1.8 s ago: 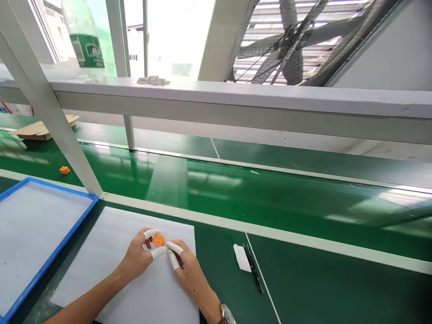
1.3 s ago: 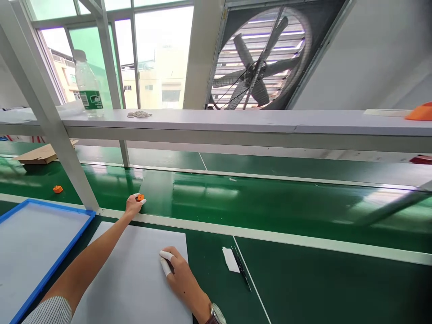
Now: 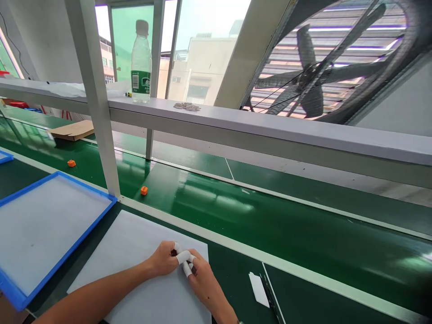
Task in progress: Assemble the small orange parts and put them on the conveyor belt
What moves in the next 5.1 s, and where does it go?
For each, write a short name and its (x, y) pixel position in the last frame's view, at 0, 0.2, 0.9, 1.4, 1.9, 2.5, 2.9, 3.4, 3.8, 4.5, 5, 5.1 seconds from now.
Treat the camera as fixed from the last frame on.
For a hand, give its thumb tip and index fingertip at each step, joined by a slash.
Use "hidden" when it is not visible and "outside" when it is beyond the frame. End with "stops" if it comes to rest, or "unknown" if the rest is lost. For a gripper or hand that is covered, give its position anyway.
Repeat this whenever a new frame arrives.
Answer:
left hand: (189, 253)/(180, 262) (190, 252)/(180, 261) (184, 265)/(183, 269) (181, 275)/(172, 277) (177, 278)/(170, 277) (180, 270)/(178, 273) (179, 278)/(170, 274) (174, 273)/(166, 273) (177, 276)/(171, 281) (178, 272)/(174, 278) (175, 268)/(183, 262) (175, 266)/(183, 262)
right hand: (189, 265)/(182, 267) (188, 262)/(180, 259) (188, 267)/(178, 257) (188, 266)/(179, 255) (189, 266)/(180, 259) (185, 267)/(178, 258) (185, 270)/(181, 259) (187, 270)/(181, 268) (186, 268)/(177, 258) (184, 271)/(176, 262) (182, 273)/(174, 257) (183, 273)/(174, 259)

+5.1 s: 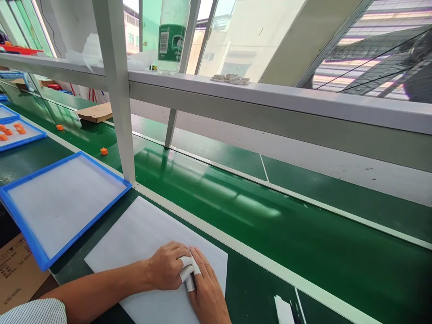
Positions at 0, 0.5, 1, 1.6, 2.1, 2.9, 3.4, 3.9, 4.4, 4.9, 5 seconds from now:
left hand: (186, 267)/(196, 265) (188, 264)/(184, 270) (187, 264)/(192, 267) (190, 265)/(183, 272) (190, 263)/(193, 265) (184, 259)/(199, 260) (185, 264)/(196, 262) (186, 266)/(195, 267) (186, 268)/(188, 270) (180, 268)/(178, 270) (180, 268)/(177, 270)
right hand: (194, 274)/(185, 257) (196, 272)/(189, 251) stops

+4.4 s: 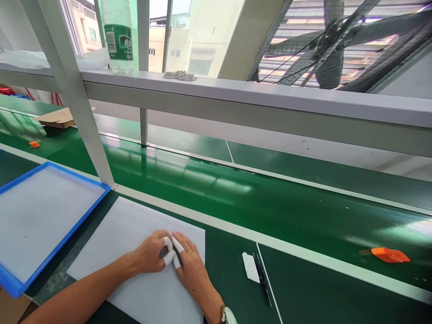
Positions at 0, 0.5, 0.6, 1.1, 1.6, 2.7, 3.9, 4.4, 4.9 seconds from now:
small orange plastic part: (390, 256) (390, 256) (390, 256) (390, 256) (390, 256) (390, 256) (390, 256) (390, 256) (267, 219)
left hand: (169, 253)/(170, 253) (165, 255)/(162, 256) (165, 254)/(161, 257) (168, 252)/(162, 259) (170, 256)/(178, 255) (170, 252)/(177, 253) (171, 256)/(175, 254) (166, 249)/(175, 252) (163, 251)/(171, 255)
right hand: (181, 254)/(171, 236) (182, 253)/(170, 239) (180, 252)/(171, 237) (181, 253)/(170, 239) (183, 256)/(170, 239) (184, 256)/(170, 239) (179, 254)/(171, 237) (185, 252)/(179, 235) (258, 223)/(269, 209)

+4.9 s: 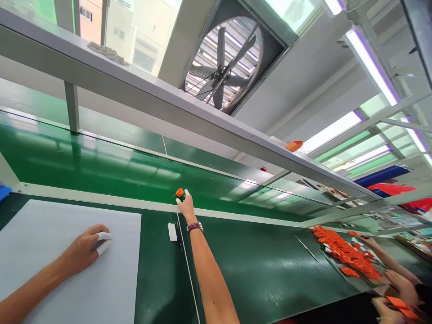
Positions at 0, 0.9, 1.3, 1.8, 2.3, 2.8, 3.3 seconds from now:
small orange plastic part: (180, 193) (33, 291) (67, 243) (93, 227) (97, 229) (101, 233) (105, 235)
left hand: (98, 246)/(107, 246) (106, 242)/(115, 235) (100, 239)/(106, 224) (101, 240)/(109, 230) (103, 236)/(107, 232) (104, 239)/(111, 229) (104, 244)/(113, 233)
right hand: (178, 198)/(185, 187) (116, 246)/(104, 225) (107, 243)/(103, 236) (109, 243)/(109, 232) (111, 244)/(106, 232) (108, 244)/(109, 226) (106, 243)/(108, 227)

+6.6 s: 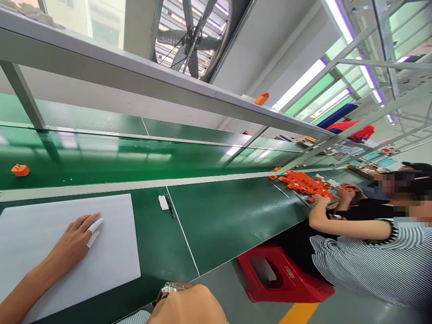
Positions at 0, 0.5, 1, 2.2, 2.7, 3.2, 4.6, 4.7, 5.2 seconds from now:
left hand: (85, 238)/(87, 245) (91, 235)/(102, 229) (93, 237)/(103, 231) (109, 244)/(112, 239) (97, 231)/(103, 228) (96, 232)/(96, 235) (104, 227)/(103, 228) (103, 227)/(103, 228) (106, 230)/(107, 233)

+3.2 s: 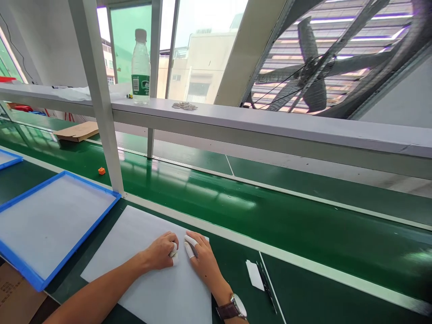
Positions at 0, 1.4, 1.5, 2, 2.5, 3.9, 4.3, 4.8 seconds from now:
left hand: (171, 256)/(171, 259) (179, 255)/(177, 256) (178, 255)/(178, 257) (184, 262)/(184, 266) (181, 259)/(176, 260) (179, 267)/(184, 267) (176, 268)/(186, 264) (175, 267)/(184, 260)

